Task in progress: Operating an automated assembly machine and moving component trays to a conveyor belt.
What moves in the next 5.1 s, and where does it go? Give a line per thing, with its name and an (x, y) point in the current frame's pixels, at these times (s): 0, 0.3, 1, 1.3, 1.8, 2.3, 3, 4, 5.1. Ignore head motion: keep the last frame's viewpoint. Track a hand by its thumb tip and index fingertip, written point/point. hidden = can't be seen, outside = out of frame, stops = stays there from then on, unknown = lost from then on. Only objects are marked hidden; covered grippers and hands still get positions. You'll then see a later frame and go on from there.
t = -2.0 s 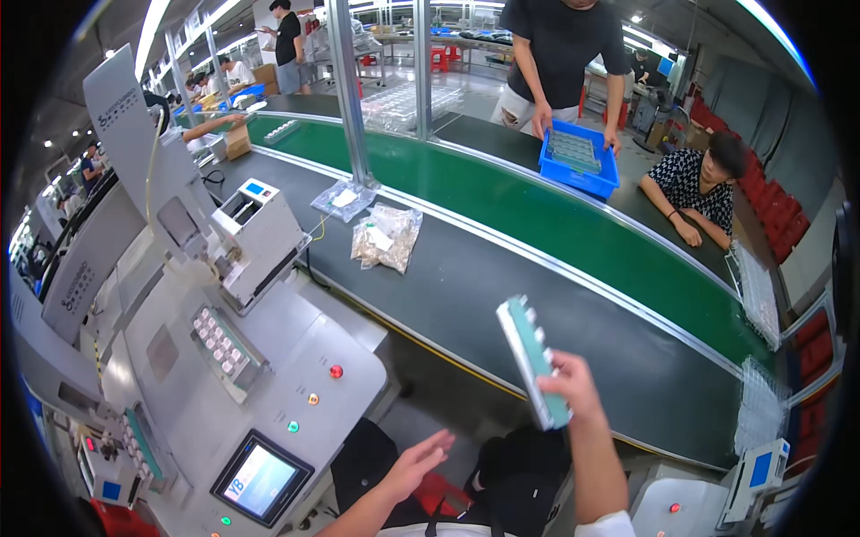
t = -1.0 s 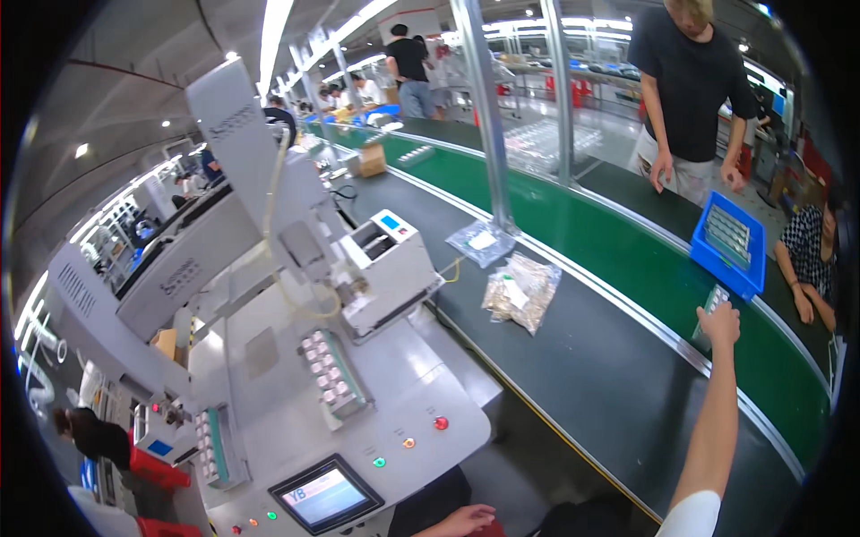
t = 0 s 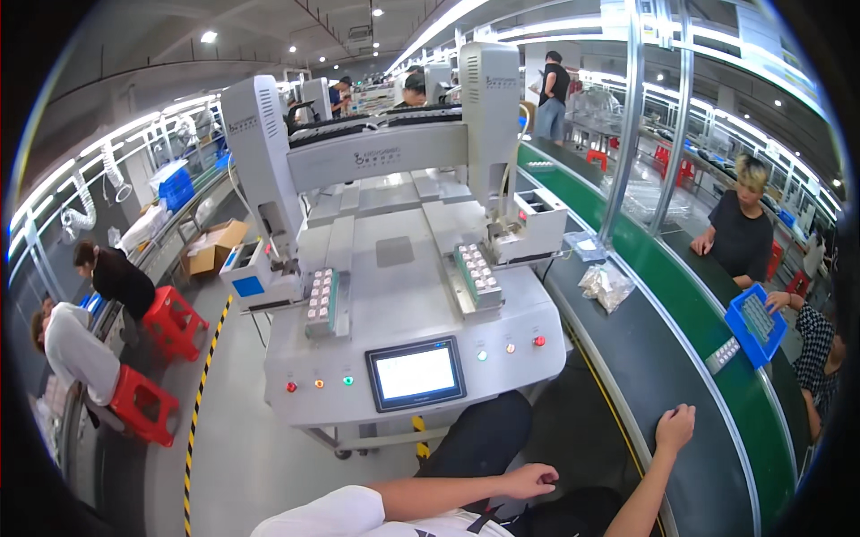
green and metal component tray: (477, 275) (477, 275) (477, 275) (477, 275) (471, 265) (477, 315) (509, 413) (524, 414) (715, 390)
left hand: (551, 489)/(553, 479) (517, 486)/(522, 476) (509, 463)/(507, 458) (509, 462)/(505, 459) (519, 462)/(523, 458) (465, 350)/(498, 353) (487, 407)/(528, 416) (489, 411)/(528, 424) (514, 473)/(527, 464)
right hand: (674, 411)/(676, 411) (677, 408)/(680, 409) (508, 314)/(531, 293) (475, 299)/(505, 282) (482, 286)/(505, 284) (492, 349)/(518, 343) (486, 475)/(532, 449) (497, 471)/(538, 444) (700, 427)/(693, 431)

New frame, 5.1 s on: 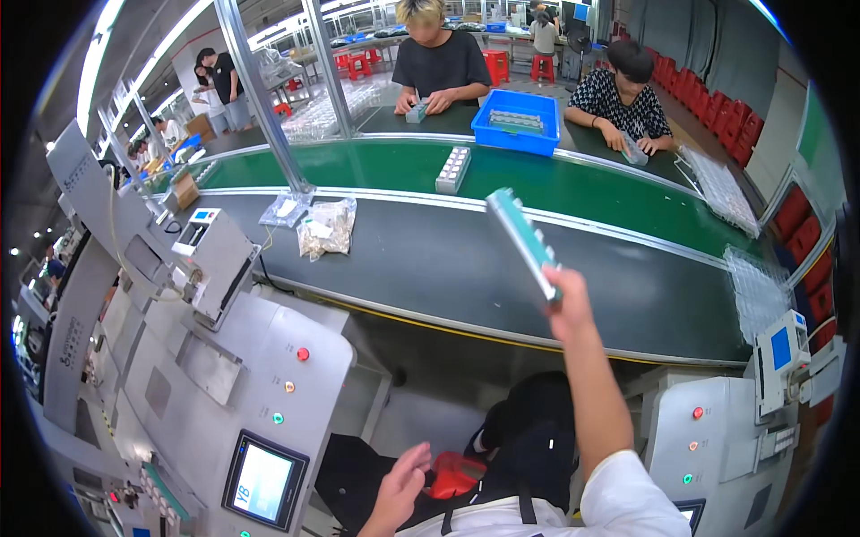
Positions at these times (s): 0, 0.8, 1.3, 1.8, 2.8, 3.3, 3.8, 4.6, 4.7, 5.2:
green and metal component tray: (524, 246) (563, 177) (518, 181) stops
green and metal component tray: (164, 494) (164, 494) (164, 494) (164, 494) (191, 457) (399, 384) (523, 291) (580, 177) (573, 177) (544, 189)
left hand: (423, 470)/(425, 448) (403, 493)/(398, 484) (417, 487)/(413, 476) (180, 489)/(167, 494) (186, 462)/(189, 452) (421, 383)/(398, 372) (473, 397)/(448, 358) (407, 473)/(400, 468) (407, 478)/(398, 471) (419, 471)/(409, 465)
right hand: (547, 267)/(545, 275) (547, 192)/(564, 192) (516, 244)/(521, 218) (513, 285)/(517, 270) (441, 347)/(437, 331) (425, 431)/(425, 393) (558, 307)/(524, 301) (602, 176)/(586, 178) (595, 181)/(577, 184) (603, 178)/(594, 185)

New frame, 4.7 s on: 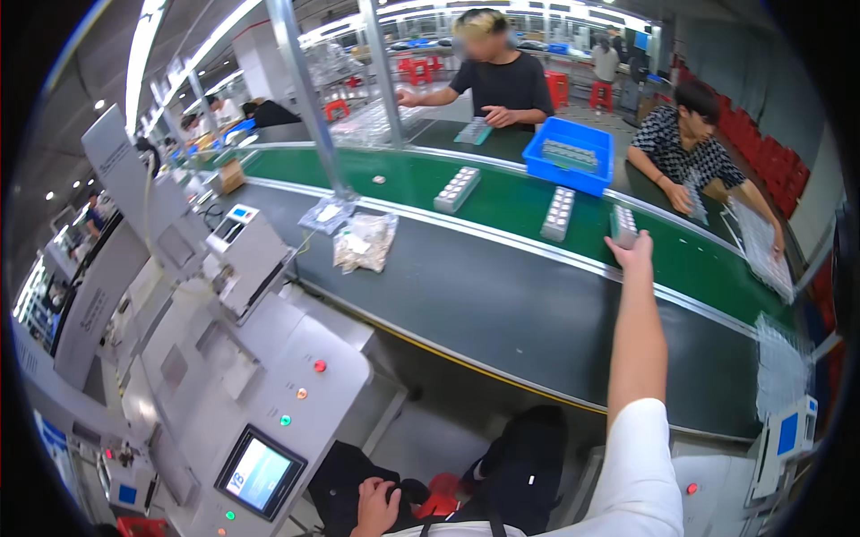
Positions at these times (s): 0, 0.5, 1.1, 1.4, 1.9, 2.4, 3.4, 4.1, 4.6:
green and metal component tray: (623, 227) (584, 242) stops
left hand: (401, 493)/(394, 485) (414, 489)/(406, 481) (454, 473)/(450, 467) (464, 476)/(460, 472) (459, 481)/(455, 474) (460, 480)/(456, 473) (468, 475)/(462, 469) (465, 475)/(461, 469) (473, 469)/(474, 459)
right hand: (646, 229)/(628, 229) (654, 228)/(645, 234) (556, 303)/(558, 300) (569, 303)/(571, 303) unknown

